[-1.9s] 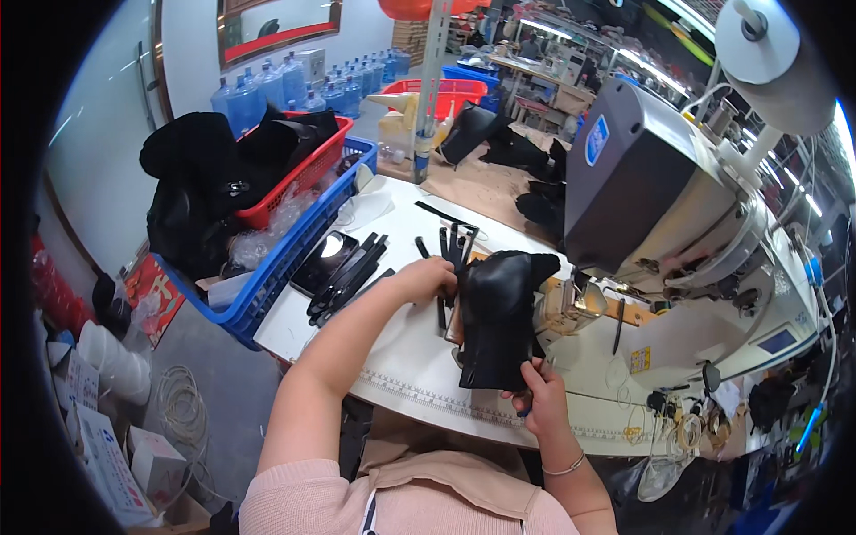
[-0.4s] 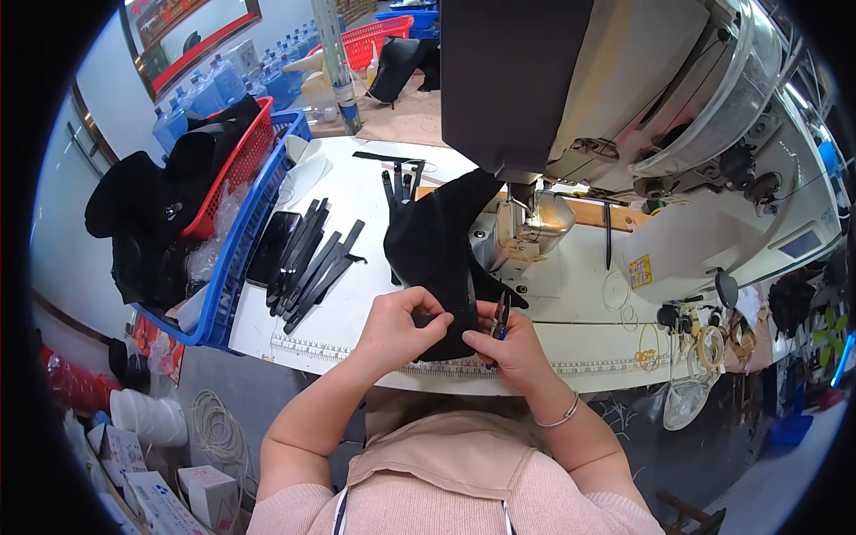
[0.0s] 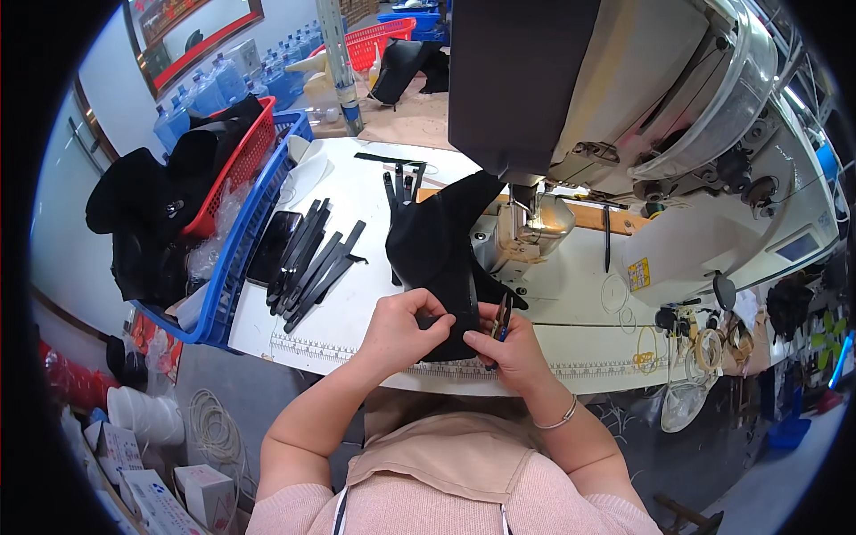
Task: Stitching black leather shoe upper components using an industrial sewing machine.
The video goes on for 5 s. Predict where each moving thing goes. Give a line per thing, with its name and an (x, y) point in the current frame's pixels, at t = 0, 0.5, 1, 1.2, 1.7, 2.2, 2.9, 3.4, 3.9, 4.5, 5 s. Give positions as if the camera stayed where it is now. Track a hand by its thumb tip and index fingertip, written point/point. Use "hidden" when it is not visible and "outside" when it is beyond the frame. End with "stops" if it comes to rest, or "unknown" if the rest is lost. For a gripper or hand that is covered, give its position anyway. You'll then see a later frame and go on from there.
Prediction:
black leather boot upper: (439, 261) (448, 269) (474, 245) (475, 245) (484, 246) (478, 240) (481, 242) (485, 240) (486, 241) (495, 259) (500, 259)
thread snips: (503, 317) (513, 305) (556, 268) (554, 257) (560, 262) (562, 250) (564, 253) (565, 252) (568, 254) (563, 251) (564, 273)
black strap with buckle: (433, 321) (412, 335) (436, 259) (466, 250) (477, 249) (475, 231) (478, 231) (481, 231) (483, 231) hidden hidden
left hand: (449, 321)/(439, 318) (439, 239)/(419, 210) unknown
right hand: (466, 333)/(463, 308) (476, 316)/(482, 306) (509, 255)/(539, 259) (509, 249)/(542, 259) (514, 251)/(544, 267) (518, 234)/(542, 255) (520, 235)/(544, 254) (524, 233)/(546, 255) (522, 237)/(546, 256) (524, 229)/(544, 254) (522, 262)/(538, 262)

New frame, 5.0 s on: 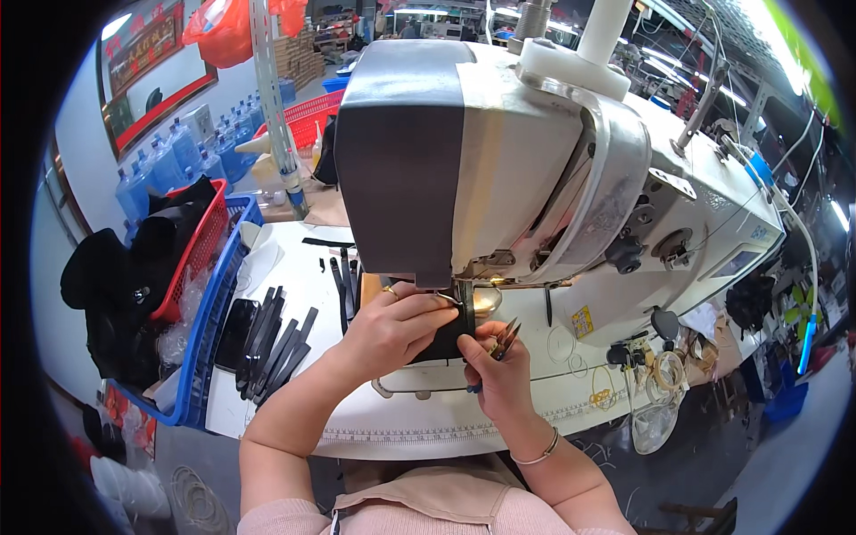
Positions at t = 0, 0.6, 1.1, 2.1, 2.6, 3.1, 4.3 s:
black leather boot upper: (441, 337) (442, 338) (446, 336) (452, 331) (452, 331) (452, 319) (455, 313)
left hand: (431, 327)/(452, 311) (431, 332)/(454, 314) (432, 338)/(454, 316) (432, 348)/(456, 312) (428, 339)/(451, 313) (428, 324)/(444, 309) (431, 319)/(446, 311)
right hand: (463, 337)/(478, 334) (464, 337)/(480, 332) (460, 342)/(478, 337) (502, 325)/(489, 311) (495, 326)/(479, 313) (495, 321)/(484, 303) (480, 333)/(470, 311)

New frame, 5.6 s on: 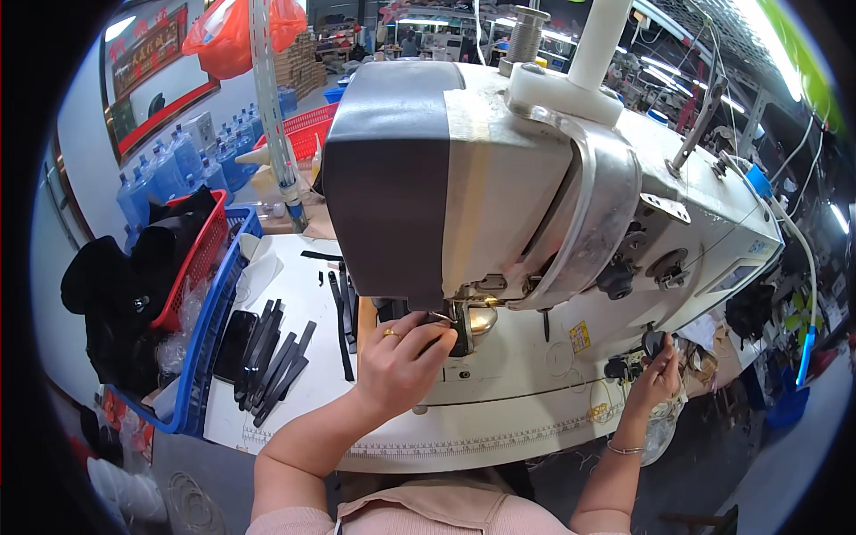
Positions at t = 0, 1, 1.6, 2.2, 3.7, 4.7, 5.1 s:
black leather boot upper: (452, 337) (451, 338) (449, 332) (390, 328) (327, 399) (342, 415) (333, 406)
thread snips: hidden hidden hidden hidden (279, 355) (385, 381) (394, 396)
left hand: (434, 346)/(450, 335) (435, 349)/(448, 338) (431, 339)/(445, 329) (363, 293)/(364, 276) (287, 362)/(298, 350) (277, 417)/(273, 406) (342, 437)/(322, 419)
right hand: (669, 348)/(667, 335) (492, 353)/(489, 341) (482, 351)/(471, 333) (467, 388)/(466, 364) (304, 362)/(282, 346) (374, 412)/(373, 374) (364, 423)/(361, 408)

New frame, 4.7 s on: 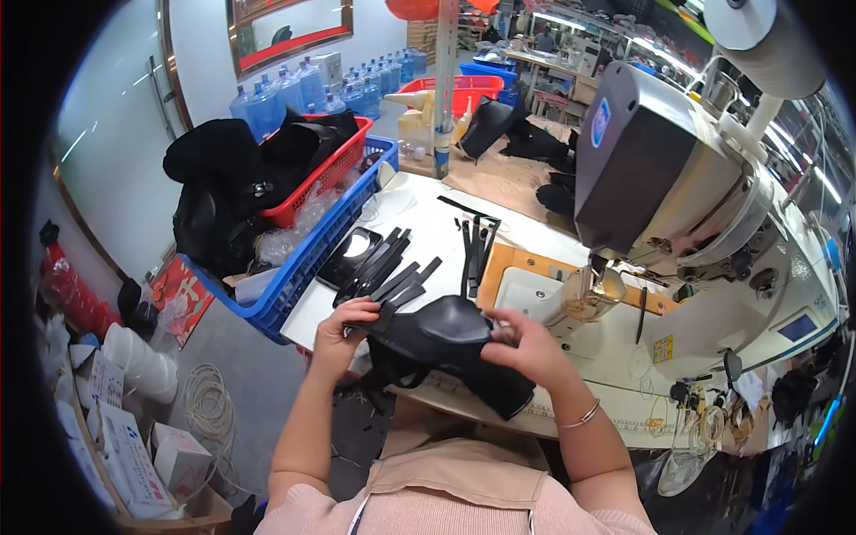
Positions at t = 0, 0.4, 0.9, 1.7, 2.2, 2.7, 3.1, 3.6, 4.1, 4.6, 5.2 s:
black leather boot upper: (444, 348) (440, 337) (454, 338) (476, 360) (505, 354) (513, 365) (520, 356) (506, 370) (489, 356) (483, 338) (479, 337)
thread snips: (500, 328) (503, 345) (512, 347) (564, 372) (584, 371) hidden hidden hidden hidden hidden hidden
black strap with buckle: hidden hidden hidden hidden hidden hidden hidden (569, 435) (531, 385) (525, 373) (536, 382)
left hand: (370, 333)/(376, 320) (437, 369)/(429, 344) (452, 357)/(445, 352) (412, 329)/(400, 324) (497, 434)/(514, 426) (485, 412)/(475, 367) (479, 404)/(485, 370) (427, 430)/(453, 422) (481, 420)/(487, 407) (515, 394)/(521, 373) (525, 393)/(526, 377)
right hand: (482, 353)/(488, 319) (465, 361)/(463, 347) (471, 367)/(476, 349) (525, 381)/(528, 355) (563, 376)/(548, 352) (513, 447)/(518, 423) (549, 454)/(545, 443) (568, 453)/(554, 424) (534, 399)/(523, 391) (529, 383)/(532, 381) (530, 392)/(531, 386)

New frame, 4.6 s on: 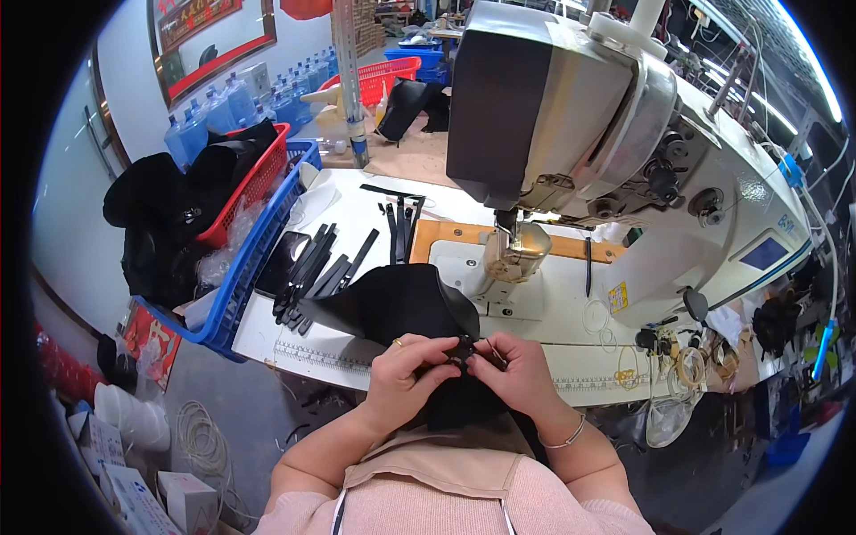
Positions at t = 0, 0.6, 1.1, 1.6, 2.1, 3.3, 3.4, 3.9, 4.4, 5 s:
black leather boot upper: (408, 321) (406, 321) (414, 325) (332, 275) (182, 165) (187, 174) stops
black leather boot upper: (476, 167) (476, 167) (476, 167) (476, 167) (476, 167) (476, 167) (476, 167) (500, 139) (287, 209) (436, 336)
black strap with buckle: (463, 349) (477, 356) (485, 358) hidden hidden hidden hidden hidden hidden hidden
left hand: (456, 372)/(455, 350) (467, 369)/(463, 353) (447, 381)/(432, 355) (373, 318)/(356, 293) (206, 186)/(185, 191) (255, 155)/(234, 137) (353, 156)/(346, 137) (509, 142)/(507, 147) (252, 179)/(277, 171) (384, 367)/(395, 320)
right hand: (471, 359)/(474, 356) (475, 367)/(474, 361) (491, 342)/(492, 342) (483, 347)/(486, 329) (544, 363)/(546, 357) (543, 359)/(548, 357) (553, 356)/(557, 354) (557, 362)/(560, 353) (456, 319)/(475, 285) (505, 359)/(522, 356)

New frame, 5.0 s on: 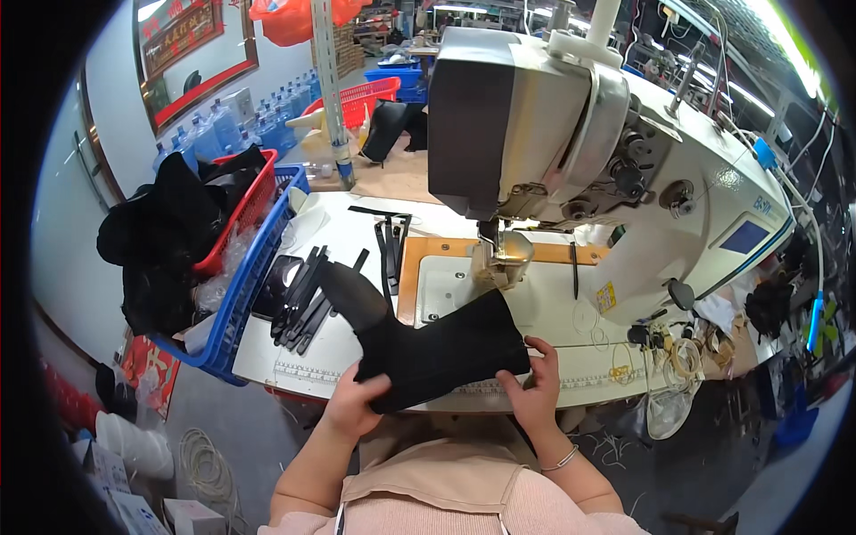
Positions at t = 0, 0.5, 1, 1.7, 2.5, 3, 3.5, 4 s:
black leather boot upper: (431, 348) (429, 370) (424, 350) (424, 372) (403, 375) (396, 382) (358, 361) (424, 369)
left hand: (384, 381)/(391, 336) (427, 413)/(433, 398) (414, 395)/(409, 374) (403, 376)/(413, 358) (393, 330)/(392, 317) (393, 329)/(399, 323) (386, 316)/(378, 291) (427, 318)/(433, 257)
right hand: (500, 367)/(516, 363) (508, 373)/(518, 389) (500, 374)/(512, 383) (490, 350)/(504, 309) (422, 327)/(421, 313) (424, 328)/(420, 322) (410, 317)/(425, 282) (484, 355)/(472, 321)

